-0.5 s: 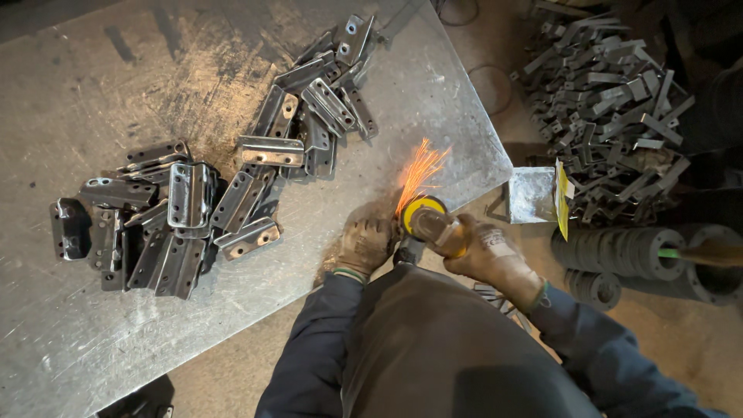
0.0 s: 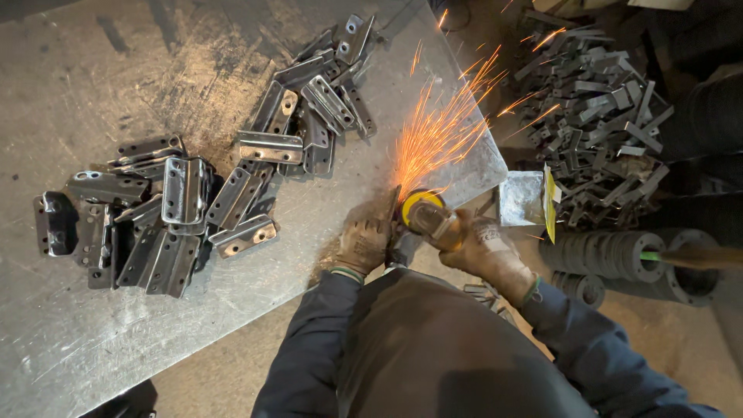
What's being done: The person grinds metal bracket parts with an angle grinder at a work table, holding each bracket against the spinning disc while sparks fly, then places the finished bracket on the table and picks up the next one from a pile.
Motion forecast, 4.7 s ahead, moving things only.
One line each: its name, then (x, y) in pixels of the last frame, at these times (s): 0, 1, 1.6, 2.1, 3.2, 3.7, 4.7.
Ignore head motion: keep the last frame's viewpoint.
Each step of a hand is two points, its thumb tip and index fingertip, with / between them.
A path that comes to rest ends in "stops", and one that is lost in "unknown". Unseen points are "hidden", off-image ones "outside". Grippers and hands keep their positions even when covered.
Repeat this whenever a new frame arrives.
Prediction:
angle grinder with yellow disc: (442, 228) (452, 222) (496, 183) (523, 195) (542, 174) (547, 173) (549, 173)
steel angle bracket with holes: (394, 211) (398, 205) (401, 200) (401, 196) (418, 213) (401, 227) (419, 218)
left hand: (392, 228)/(386, 212) (387, 212)/(375, 218) (386, 207)/(374, 203) (402, 226)/(391, 207) (433, 240)/(409, 215) (419, 251)/(404, 235) (425, 244)/(416, 224)
right hand: (442, 259)/(455, 210) (452, 256)/(462, 211) (483, 211)/(492, 183) (508, 219)/(505, 189) (535, 203)/(521, 174) (542, 202)/(527, 177) (546, 203)/(528, 179)

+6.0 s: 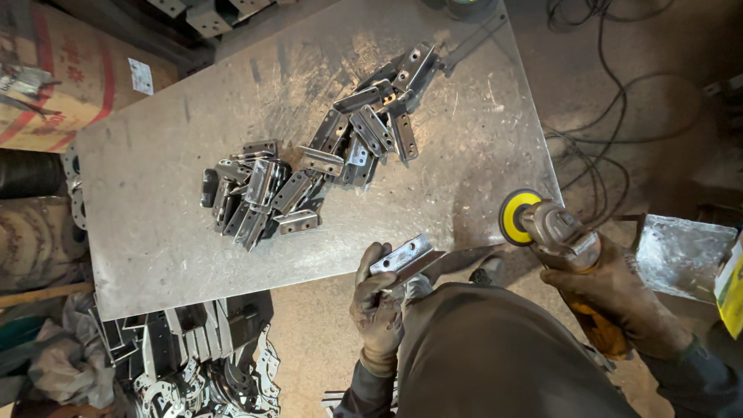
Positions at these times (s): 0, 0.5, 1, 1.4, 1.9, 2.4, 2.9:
angle grinder with yellow disc: (567, 244) (554, 251) (508, 270) (541, 255) (552, 253) (541, 251) (467, 247)
steel angle bracket with holes: (406, 259) (411, 260) (429, 268) (433, 263) (415, 235) stops
left hand: (396, 289)/(391, 279) (404, 285)/(402, 267) (430, 283)/(429, 262) (423, 293)/(420, 278) (416, 267)/(421, 247) (421, 257)/(398, 236) (403, 234)/(394, 211)
right hand: (547, 277)/(548, 244) (535, 285)/(536, 250) (510, 313)/(495, 261) (534, 290)/(516, 251) (538, 287)/(531, 249) (530, 286)/(521, 248) (482, 276)/(477, 232)

